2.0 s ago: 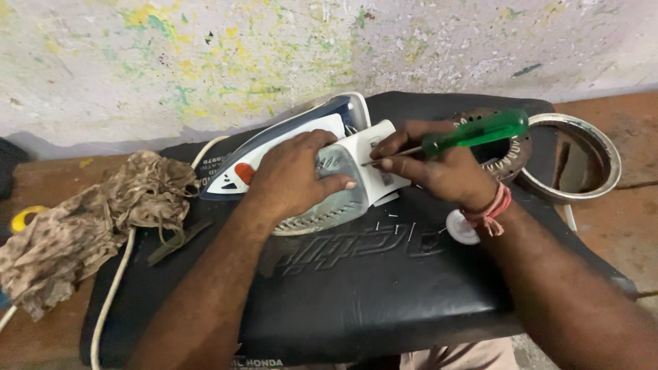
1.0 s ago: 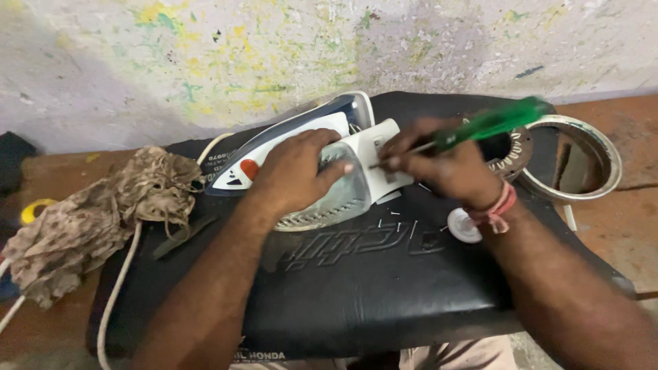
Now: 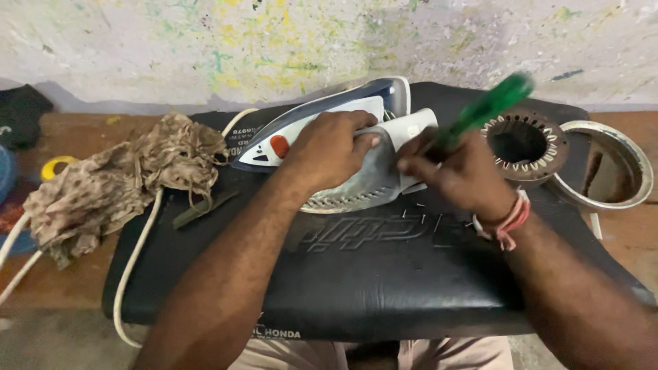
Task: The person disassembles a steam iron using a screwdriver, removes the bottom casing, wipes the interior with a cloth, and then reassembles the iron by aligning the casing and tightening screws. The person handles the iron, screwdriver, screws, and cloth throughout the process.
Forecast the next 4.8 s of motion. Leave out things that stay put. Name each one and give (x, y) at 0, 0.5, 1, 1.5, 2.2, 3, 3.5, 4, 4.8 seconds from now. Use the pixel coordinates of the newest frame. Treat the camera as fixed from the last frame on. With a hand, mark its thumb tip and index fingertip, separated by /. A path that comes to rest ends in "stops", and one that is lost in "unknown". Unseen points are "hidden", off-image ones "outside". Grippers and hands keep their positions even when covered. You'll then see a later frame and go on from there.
green-handled screwdriver: (465, 123) (458, 149) (427, 170) (424, 173) (429, 159) (391, 189) (391, 196) (425, 165) (509, 81)
white iron base with metal soleplate: (362, 173) (360, 171) (360, 170) (358, 170) (353, 173) (354, 171) (348, 174) (354, 170) (359, 172)
left hand: (375, 140)/(370, 126) (350, 148)/(356, 130) (352, 149)/(357, 132) (350, 149)/(355, 131) (347, 151)/(349, 133) (349, 149)/(353, 132) (346, 152)/(349, 135) (348, 152)/(349, 134) (374, 156)/(339, 139)
right hand: (395, 172)/(395, 168) (393, 172)/(393, 162) (377, 182)/(378, 177) (372, 188)/(373, 178) (374, 179)/(375, 172) (365, 193)/(366, 185) (353, 197)/(354, 187) (367, 187)/(366, 180) (491, 122)/(497, 110)

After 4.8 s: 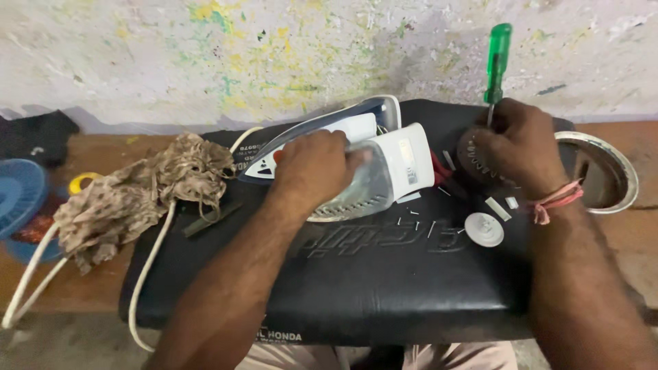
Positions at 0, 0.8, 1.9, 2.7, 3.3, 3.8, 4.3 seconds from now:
green-handled screwdriver: (493, 95) (504, 142) hidden (529, 164) stops
blue and white iron body with cord: (319, 126) (319, 126) (322, 137) (324, 141) (329, 151) (330, 157) (329, 142)
white iron base with metal soleplate: (357, 181) (358, 181) (350, 180) (350, 180) (358, 191) (360, 200) (371, 218)
left hand: (370, 166)/(337, 151) (364, 203)/(341, 152) (301, 123)/(295, 126) (294, 125)/(287, 121) (298, 137)/(295, 133) (301, 150)/(297, 144) (302, 142)/(284, 124)
right hand: (478, 133)/(484, 122) (516, 161)/(515, 152) (464, 152)/(480, 134) (416, 154)/(415, 145) (442, 174)/(440, 169) (447, 171)/(440, 170) (441, 182)/(426, 164)

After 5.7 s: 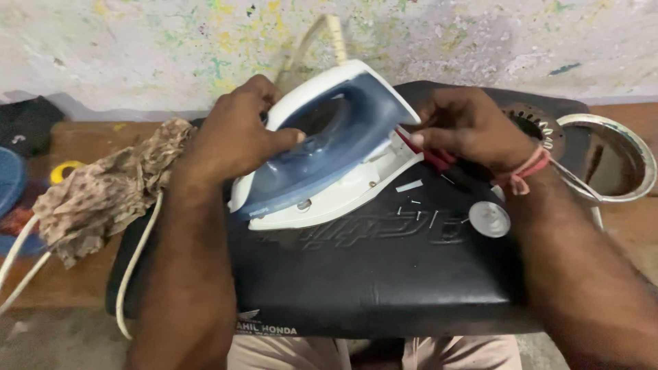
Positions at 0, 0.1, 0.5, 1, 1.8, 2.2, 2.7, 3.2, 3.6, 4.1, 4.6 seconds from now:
blue and white iron body with cord: (321, 141) (319, 139) (321, 138) (321, 141) (345, 156) (347, 162) (338, 156) (340, 153) (341, 157) (343, 153) (338, 156)
white iron base with metal soleplate: (344, 195) (346, 195) (346, 190) (344, 193) (350, 207) (342, 214) (341, 215) (346, 210) stops
left hand: (297, 140)/(278, 107) (295, 133)/(283, 106) (292, 124)/(286, 112) (295, 131)/(295, 106) (334, 154)/(319, 110) (312, 168)/(287, 116) (297, 226)/(249, 157) (293, 219)/(253, 164) (299, 224)/(271, 172) (293, 221)/(274, 176) (273, 215)/(270, 167)
right hand: (417, 141)/(420, 137) (417, 137)/(416, 132) (400, 151)/(401, 84) (390, 135)/(389, 110) (409, 151)/(388, 85) (404, 168)/(384, 96) (405, 148)/(382, 93) (411, 136)/(387, 83) (413, 143)/(390, 85) (410, 147)/(386, 93) (403, 159)/(390, 99)

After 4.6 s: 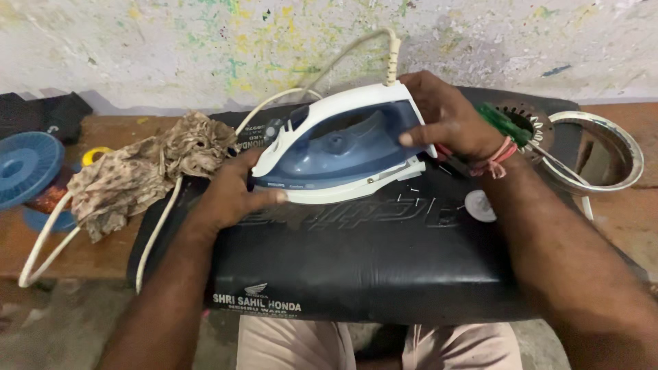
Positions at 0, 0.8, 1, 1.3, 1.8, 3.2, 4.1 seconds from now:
blue and white iron body with cord: (341, 142) (347, 136) (344, 139) (343, 142) (342, 146) (355, 101) (363, 97)
white iron base with metal soleplate: (347, 188) (347, 188) (347, 188) (347, 190) (345, 191) (347, 173) (348, 188)
left hand: (281, 197)/(278, 154) (282, 181)/(269, 146) (285, 187)/(274, 149) (286, 191)/(274, 154) (287, 195)/(272, 156) (307, 194)/(288, 151) (320, 148)/(318, 136)
right hand: (400, 141)/(388, 88) (403, 123)/(394, 77) (403, 127)/(393, 78) (401, 135)/(393, 75) (399, 142)/(391, 94) (427, 76)/(422, 67) (431, 77)/(426, 68)

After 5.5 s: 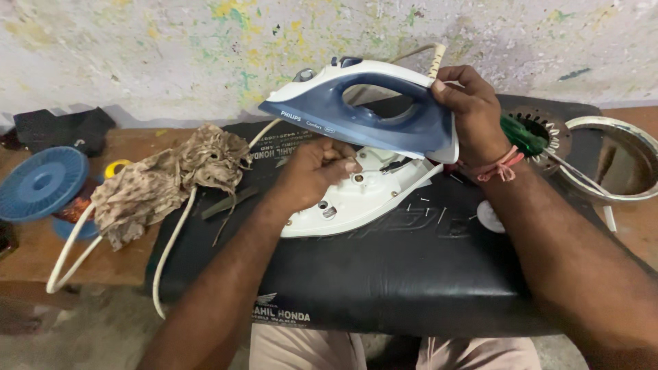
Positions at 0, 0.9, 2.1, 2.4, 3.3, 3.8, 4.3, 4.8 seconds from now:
left hand: (352, 167)/(355, 161) (359, 173)/(366, 167) (360, 170)/(366, 164) (357, 172)/(364, 167) (358, 172)/(366, 165) (357, 173)/(364, 165) (343, 178)/(365, 170) (374, 188)/(352, 165)

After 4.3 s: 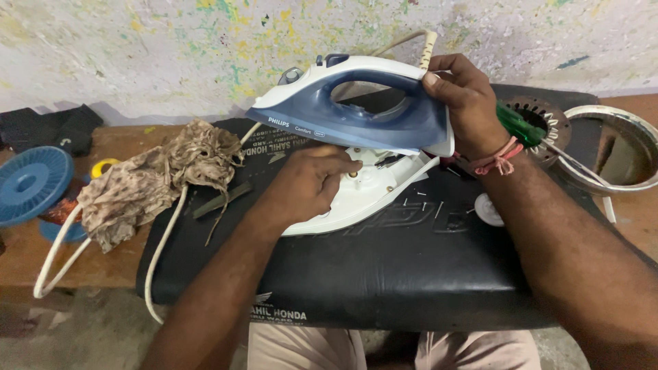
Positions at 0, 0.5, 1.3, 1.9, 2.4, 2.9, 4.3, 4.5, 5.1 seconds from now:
blue and white iron body with cord: (361, 106) (362, 106) (359, 106) (359, 107) (360, 108) (359, 108) (357, 109) (356, 109) (358, 127)
left hand: (336, 175)/(358, 166) (368, 185)/(345, 162) (367, 171)/(346, 173) (367, 173)/(354, 170) (367, 170)/(347, 165) (362, 173)/(355, 166) (354, 175)/(352, 160) (339, 228)/(313, 156) (308, 199)/(279, 148)
right hand: (429, 77)/(424, 65) (429, 78)/(424, 66) (429, 78)/(424, 65) (428, 77)/(421, 66) (428, 78)/(421, 66) (428, 79)/(421, 67) (426, 79)/(419, 69) (424, 81)/(419, 69) (421, 92)/(420, 73)

